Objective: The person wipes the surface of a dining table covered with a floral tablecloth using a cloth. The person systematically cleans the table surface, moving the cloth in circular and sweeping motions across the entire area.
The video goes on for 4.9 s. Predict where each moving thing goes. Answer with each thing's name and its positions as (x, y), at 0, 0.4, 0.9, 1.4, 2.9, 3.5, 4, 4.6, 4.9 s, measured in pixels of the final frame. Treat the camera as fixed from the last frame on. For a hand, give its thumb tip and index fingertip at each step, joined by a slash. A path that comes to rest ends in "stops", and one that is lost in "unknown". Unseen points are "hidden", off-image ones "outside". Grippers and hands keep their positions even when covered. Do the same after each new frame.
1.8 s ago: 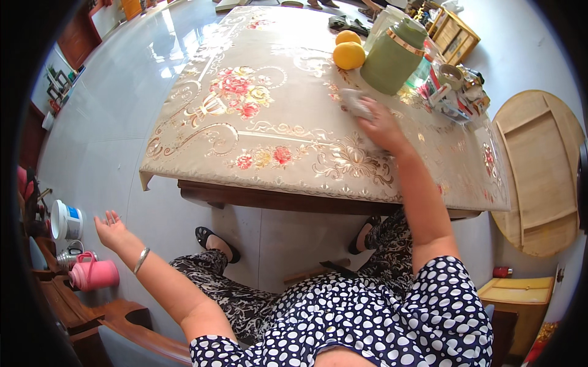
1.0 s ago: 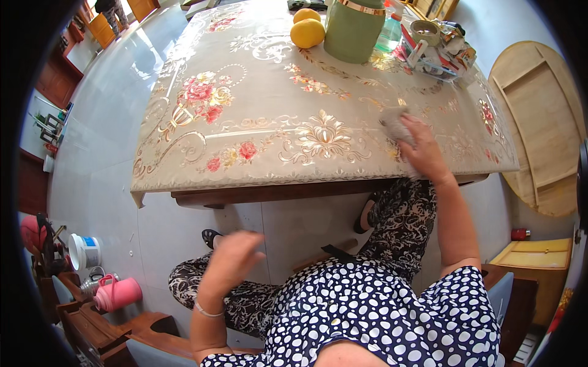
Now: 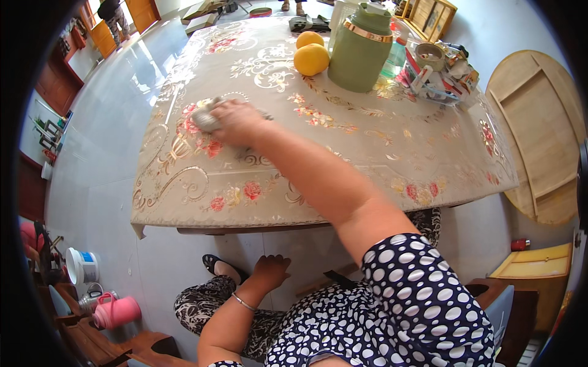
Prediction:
light grey cleaning cloth: (213, 118) (387, 111) (475, 161) (430, 154) (382, 111) (484, 172) (446, 168) (291, 186) (193, 204)
left hand: (287, 277)/(286, 263) (286, 278)/(286, 264) (288, 289)/(286, 280) (293, 289)/(291, 280) (293, 283)/(290, 274) (291, 284)/(290, 272) (292, 283)/(290, 273) (294, 285)/(293, 276) (295, 282)/(294, 276)
right hand: (217, 135)/(217, 117) (390, 124)/(391, 106) (473, 159)/(479, 154) (430, 163)/(436, 146) (386, 120)/(386, 104) (484, 163)/(488, 163) (446, 177)/(451, 161) (302, 202)/(292, 174) (206, 220)/(188, 195)

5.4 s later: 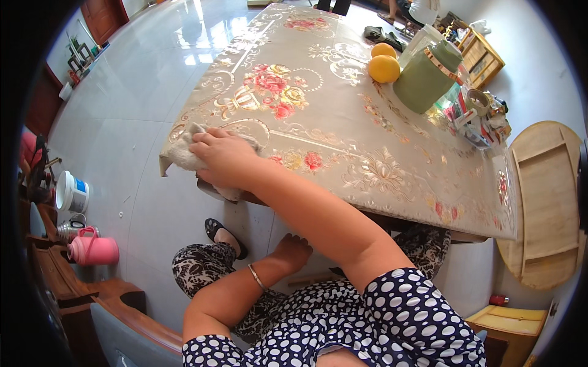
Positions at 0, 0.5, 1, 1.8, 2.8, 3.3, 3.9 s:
light grey cleaning cloth: (195, 152) (394, 194) (481, 204) (297, 153) (403, 117) (491, 214) (428, 191)
left hand: (306, 256)/(307, 250) (301, 265)/(301, 255) (301, 268)/(301, 258) (301, 270)/(302, 260) (299, 266)/(298, 255) stops
right hand: (203, 171)/(196, 150) (398, 211)/(401, 184) (477, 206)/(484, 198) (307, 175)/(300, 144) (403, 130)/(405, 114) (490, 209)/(495, 206) (428, 205)/(436, 183)

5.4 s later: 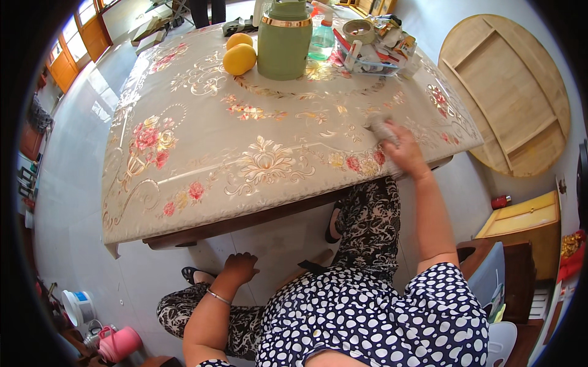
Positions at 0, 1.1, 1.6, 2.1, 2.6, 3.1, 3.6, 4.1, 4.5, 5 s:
light grey cleaning cloth: (383, 132) (287, 156) (156, 205) (212, 182) (421, 127) (382, 122) (207, 161) (193, 132) (357, 93) (442, 132)
right hand: (387, 143)/(387, 125) (297, 172)/(292, 145) (164, 224)/(151, 201) (228, 199)/(212, 172) (422, 130)/(426, 120) (382, 128)/(386, 114) (218, 180)/(208, 152) (201, 148)/(198, 127) (357, 100)/(359, 86) (438, 130)/(443, 126)

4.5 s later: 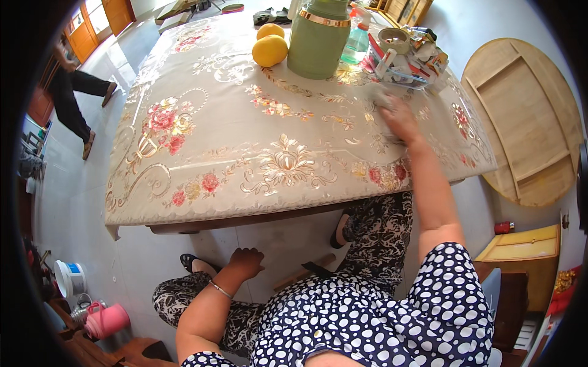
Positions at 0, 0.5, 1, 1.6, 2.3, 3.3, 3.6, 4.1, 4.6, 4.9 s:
light grey cleaning cloth: (383, 102) (460, 152) (377, 150) (181, 192) (315, 114) (369, 162) (281, 185) (148, 213) (209, 209) (347, 176)
right hand: (382, 109)/(386, 95) (456, 149)/(461, 147) (380, 166)/(382, 142) (192, 213)/(178, 185) (322, 130)/(322, 109) (372, 174)/(374, 150) (299, 205)/(289, 178) (161, 222)/(141, 205) (234, 222)/(212, 200) (358, 190)/(353, 164)

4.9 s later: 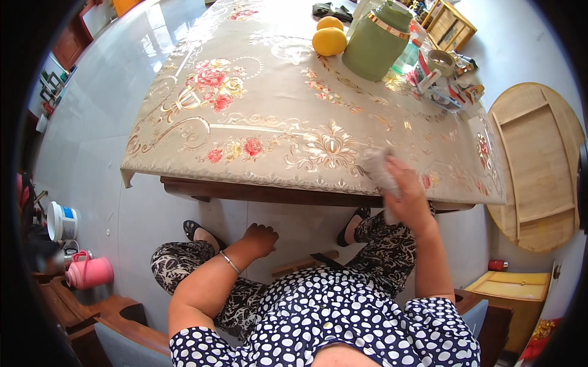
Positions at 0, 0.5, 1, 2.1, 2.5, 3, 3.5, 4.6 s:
light grey cleaning cloth: (381, 173) (456, 169) (342, 134) (190, 89) (337, 79) (464, 159) (388, 116) (159, 111)
right hand: (388, 189)/(390, 164) (453, 174)/(459, 163) (350, 154)/(347, 127) (196, 103)/(198, 83) (338, 92)/(340, 76) (461, 160)/(466, 157) (387, 127)/(392, 109) (167, 126)/(165, 107)

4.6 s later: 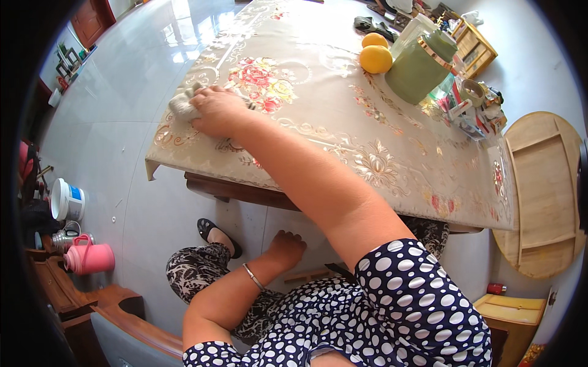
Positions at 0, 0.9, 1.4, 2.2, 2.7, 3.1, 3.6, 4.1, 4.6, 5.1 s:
light grey cleaning cloth: (188, 106) (457, 168) (463, 186) (258, 156) (205, 159) (307, 190) (447, 210) (472, 202) (401, 173) (236, 153)
left hand: (297, 258)/(297, 249) (290, 259)/(288, 248) (290, 263)/(289, 252) (295, 265)/(295, 256) (296, 257)/(308, 233) (293, 260)/(291, 249) stops
right hand: (197, 123)/(195, 102) (456, 170)/(462, 160) (461, 191)/(467, 182) (268, 177)/(262, 144) (214, 186)/(205, 156) (325, 208)/(315, 184) (448, 226)/(454, 204) (469, 207)/(476, 196) (403, 192)/(406, 167) (245, 178)/(231, 152)

